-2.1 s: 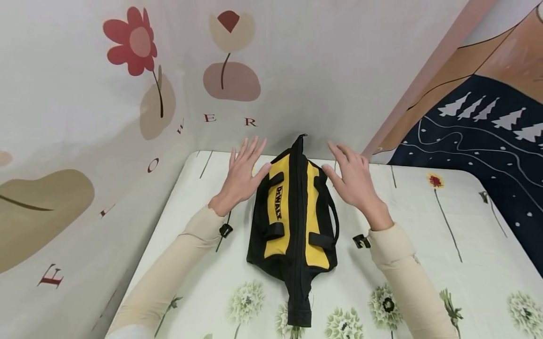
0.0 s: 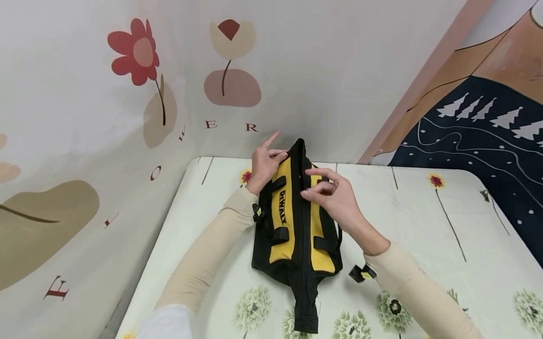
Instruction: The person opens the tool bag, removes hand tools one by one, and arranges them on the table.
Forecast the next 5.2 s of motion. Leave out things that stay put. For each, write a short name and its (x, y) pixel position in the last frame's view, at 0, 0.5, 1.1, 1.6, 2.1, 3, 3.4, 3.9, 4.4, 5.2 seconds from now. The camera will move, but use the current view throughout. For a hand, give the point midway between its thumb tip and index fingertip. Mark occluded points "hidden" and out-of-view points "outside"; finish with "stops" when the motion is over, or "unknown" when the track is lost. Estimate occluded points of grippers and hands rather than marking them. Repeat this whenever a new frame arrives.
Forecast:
left hand: (276, 141) (276, 141) (275, 141) (279, 154) (277, 174) (252, 193) (253, 194) (258, 192) (256, 193) (253, 194)
right hand: (297, 183) (297, 257) (298, 270) (314, 217) (320, 213) (343, 217) (339, 211) (308, 185) (283, 193) (280, 207)

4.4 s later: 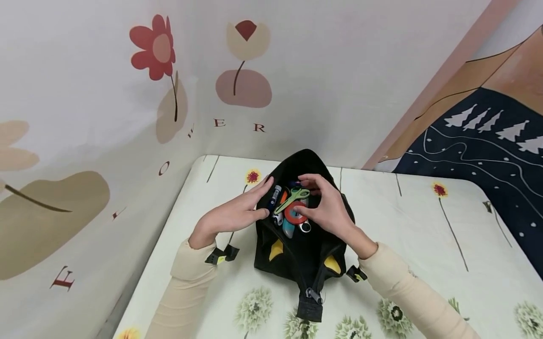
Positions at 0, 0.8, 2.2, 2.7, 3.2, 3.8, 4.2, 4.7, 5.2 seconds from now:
red tape roll: (296, 213) (296, 212) (300, 212) (306, 214) (315, 212) (354, 199) (375, 200) (373, 208) (367, 216)
right hand: (290, 194) (285, 208) (289, 208) (294, 210) (303, 209) (344, 197) (365, 197) (365, 205) (361, 212)

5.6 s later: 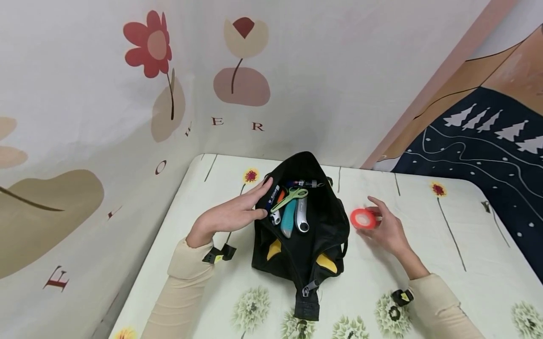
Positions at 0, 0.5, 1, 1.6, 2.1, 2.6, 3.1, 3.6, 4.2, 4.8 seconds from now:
right hand: (357, 215) (356, 217) (359, 213) (362, 197) (355, 188) (329, 188) (302, 192) (288, 199) (286, 204) (286, 209)

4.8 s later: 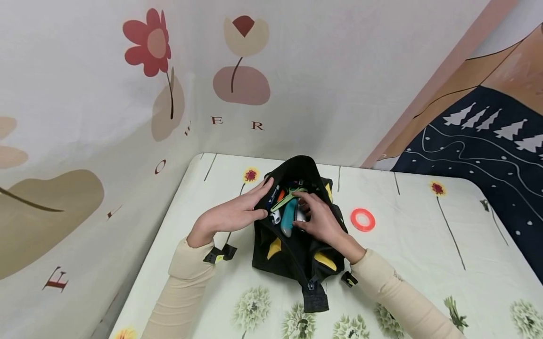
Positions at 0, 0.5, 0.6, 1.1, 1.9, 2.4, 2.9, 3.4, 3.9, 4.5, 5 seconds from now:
silver utility knife: (300, 213) (300, 212) (301, 212) (301, 212) (304, 210) (303, 208) (304, 205) (302, 205) (308, 201) (315, 199) (328, 197)
right hand: (286, 208) (285, 208) (285, 208) (289, 209) (292, 209) (293, 206) (294, 205) (296, 205) (304, 204) (312, 203) (325, 202)

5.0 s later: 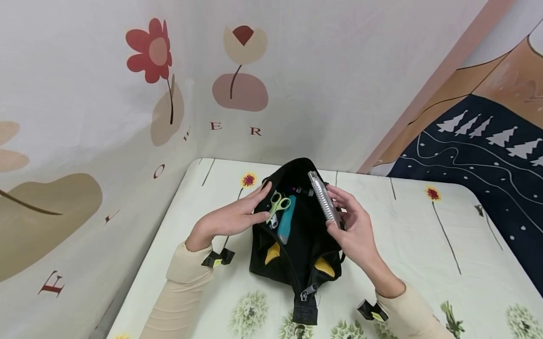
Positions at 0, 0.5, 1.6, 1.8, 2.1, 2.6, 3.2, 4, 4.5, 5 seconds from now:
silver utility knife: (325, 201) (343, 199) (374, 206) (377, 208) (382, 213) (382, 223) (380, 226) (379, 225) (381, 231) (381, 231)
right hand: (322, 206) (338, 206) (367, 212) (371, 215) (374, 220) (373, 227) (371, 231) (370, 228) (379, 209) (358, 192)

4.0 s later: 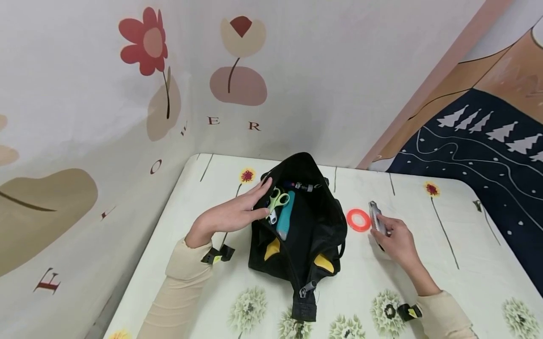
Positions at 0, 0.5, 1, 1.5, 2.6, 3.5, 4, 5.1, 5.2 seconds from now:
right hand: (369, 224) (378, 205) (358, 188) (322, 180) (273, 203) (272, 208) (272, 210) (279, 212) (280, 213)

